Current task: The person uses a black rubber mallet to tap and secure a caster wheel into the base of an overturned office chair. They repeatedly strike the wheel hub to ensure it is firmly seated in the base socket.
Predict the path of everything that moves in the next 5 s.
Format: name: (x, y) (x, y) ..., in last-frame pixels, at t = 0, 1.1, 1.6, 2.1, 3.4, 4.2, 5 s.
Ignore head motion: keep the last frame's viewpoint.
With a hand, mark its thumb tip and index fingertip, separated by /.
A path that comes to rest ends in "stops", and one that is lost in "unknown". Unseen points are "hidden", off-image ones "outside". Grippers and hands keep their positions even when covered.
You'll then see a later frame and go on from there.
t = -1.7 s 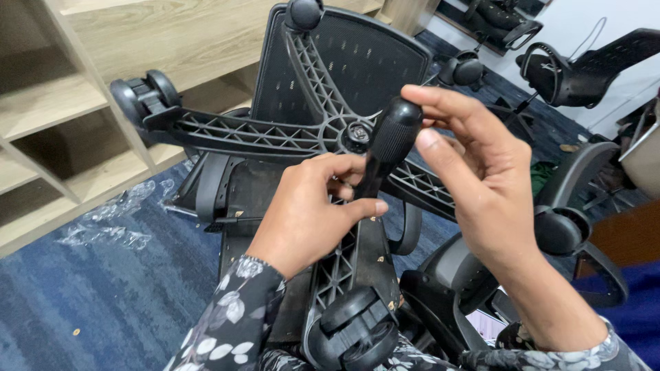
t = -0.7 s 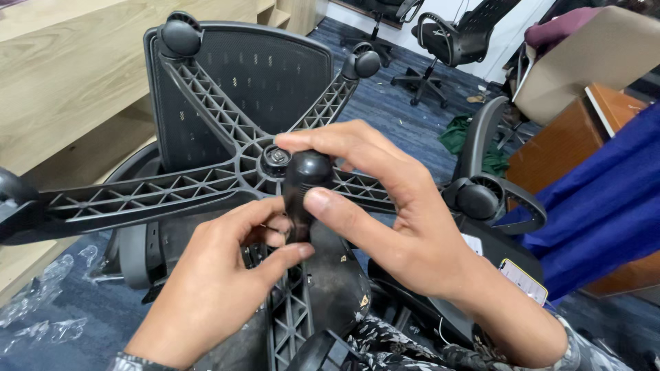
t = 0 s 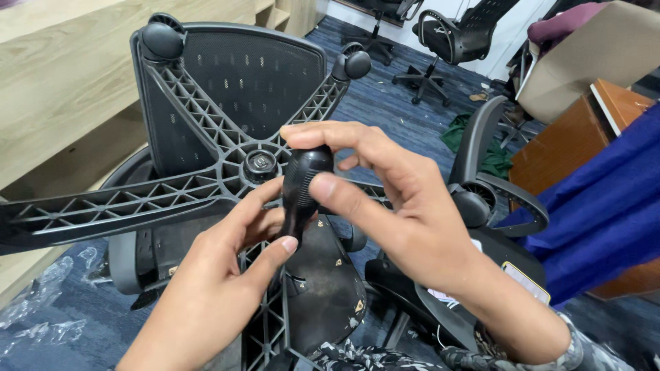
black-handled screwdriver: (302, 196) (319, 210) (298, 201) (303, 200) (287, 208) (283, 197) (276, 208)
left hand: (292, 247)/(286, 180) (306, 252)/(296, 174) (303, 249)/(288, 177) (316, 243)/(288, 205) (278, 256)/(276, 214) (286, 251)/(283, 209) (281, 263)/(265, 228)
right hand: (327, 192)/(309, 145) (313, 210)/(300, 177) (303, 209)/(295, 158) (294, 199)/(273, 164) (305, 193)/(285, 133) (305, 199)/(286, 135) (273, 217)/(260, 171)

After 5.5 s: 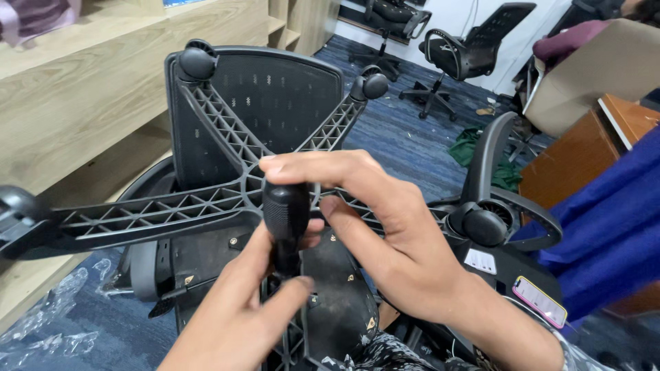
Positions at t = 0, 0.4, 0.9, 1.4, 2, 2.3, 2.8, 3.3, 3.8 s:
black-handled screwdriver: (287, 222) (282, 214) (297, 208) (305, 212) (324, 212) (304, 212) (300, 212) (304, 215) (325, 220)
left hand: (311, 283)/(310, 217) (306, 265)/(288, 225) (303, 254)/(293, 190) (319, 248)/(290, 212) (321, 261)/(311, 219) (328, 246)/(303, 199) (322, 248)/(293, 227) (314, 252)/(316, 200) (344, 246)/(307, 192)
right hand: (332, 205)/(277, 173) (291, 235)/(282, 175) (322, 199)/(302, 164) (301, 217)/(293, 186) (318, 206)/(298, 160) (327, 192)/(305, 155) (302, 222)/(319, 181) (323, 213)/(317, 181) (336, 196)/(336, 179)

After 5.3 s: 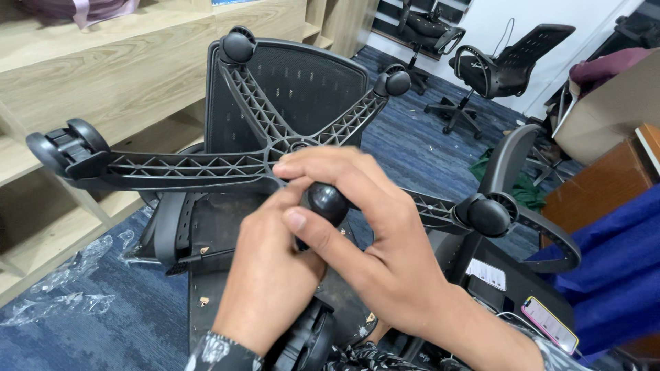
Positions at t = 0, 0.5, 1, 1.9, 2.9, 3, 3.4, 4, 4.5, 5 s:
black-handled screwdriver: (322, 209) (318, 176) (334, 172) (319, 177) (345, 176) (347, 171) (345, 173) (338, 168) (345, 173) (346, 166)
left hand: (325, 229)/(328, 181) (322, 213)/(310, 178) (345, 223)/(329, 155) (326, 222)/(335, 169) (357, 215)/(349, 176) (349, 215)/(350, 176) (370, 221)/(332, 192) (330, 204)/(345, 173) (366, 210)/(335, 168) (350, 209)/(352, 175)
right hand: (304, 223)/(294, 177) (325, 172)/(323, 121) (343, 142)/(339, 123) (342, 155)/(309, 120) (364, 155)/(347, 122) (378, 154)/(342, 124) (354, 157)/(343, 111) (348, 150)/(344, 109) (343, 139)/(360, 116) (364, 137)/(361, 120)

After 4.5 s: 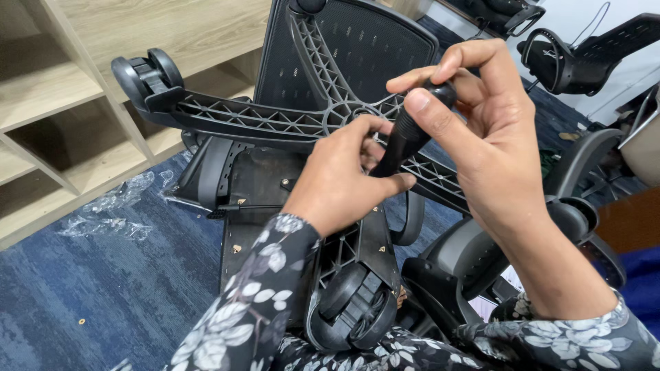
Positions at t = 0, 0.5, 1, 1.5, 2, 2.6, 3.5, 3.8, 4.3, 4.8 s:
black-handled screwdriver: (404, 139) (408, 131) (403, 151) (402, 139) (414, 147) (390, 130) (398, 128) (388, 132) (397, 132) (392, 148)
left hand: (414, 184)/(388, 135) (400, 178)/(407, 144) (399, 186)/(389, 134) (387, 192)/(378, 151) (409, 182)/(392, 148) (378, 170)/(376, 130) (384, 168)/(380, 124) (385, 176)/(366, 146) (375, 172)/(380, 135) (391, 190)/(364, 176)
right hand: (418, 98)/(443, 75) (440, 100)/(441, 80) (413, 109)/(434, 77) (452, 106)/(446, 63) (403, 115)/(404, 98) (432, 101)/(401, 76) (440, 89)/(397, 61) (384, 109)/(381, 65) (445, 99)/(410, 38) (403, 115)/(399, 53)

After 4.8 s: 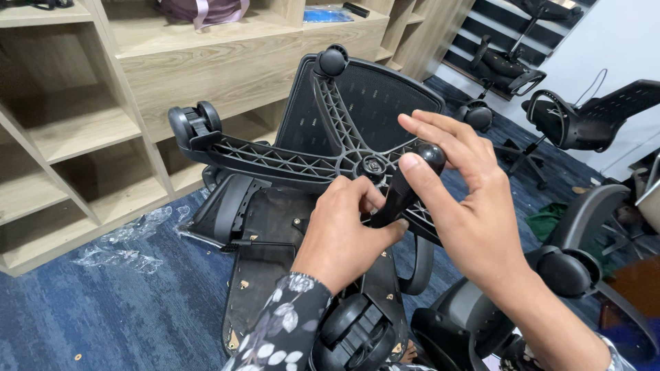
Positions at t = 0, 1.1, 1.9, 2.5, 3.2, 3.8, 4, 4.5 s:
black-handled screwdriver: (400, 193) (472, 189) (560, 186) (571, 193) (474, 222) (442, 207) (423, 214) (442, 211)
left hand: (400, 230)/(376, 217) (407, 267)/(388, 205) (368, 266)/(382, 248) (366, 268)/(379, 245) (351, 264)/(361, 274) (346, 260)/(353, 269) (348, 255)/(351, 266) (330, 250)/(322, 252)
right hand: (408, 167)/(404, 120) (497, 178)/(517, 138) (581, 174)/(621, 141) (590, 181)/(634, 145) (510, 225)/(539, 194) (457, 201)/(474, 140) (431, 213)/(442, 142) (460, 190)/(479, 130)

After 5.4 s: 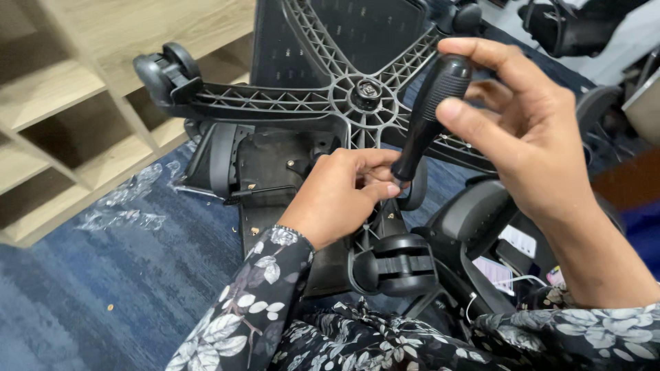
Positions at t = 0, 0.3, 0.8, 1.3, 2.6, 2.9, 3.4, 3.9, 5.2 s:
black-handled screwdriver: (423, 129) (424, 133) (432, 139) (436, 139) (430, 130) (439, 124) (433, 122) (417, 124) (449, 130)
left hand: (393, 191)/(404, 161) (400, 197)/(395, 172) (404, 195)/(410, 188) (416, 199)/(393, 186) (454, 166)/(412, 147) (422, 160)/(423, 116) (430, 165)/(407, 133) (447, 142)/(421, 70) (452, 102)/(448, 43)
right hand: (445, 114)/(449, 52) (459, 88)/(450, 51) (456, 87)/(458, 61) (471, 93)/(485, 67) (459, 108)/(454, 65) (475, 94)/(461, 49) (455, 100)/(446, 54) (450, 98)/(448, 55) (485, 88)/(458, 64)

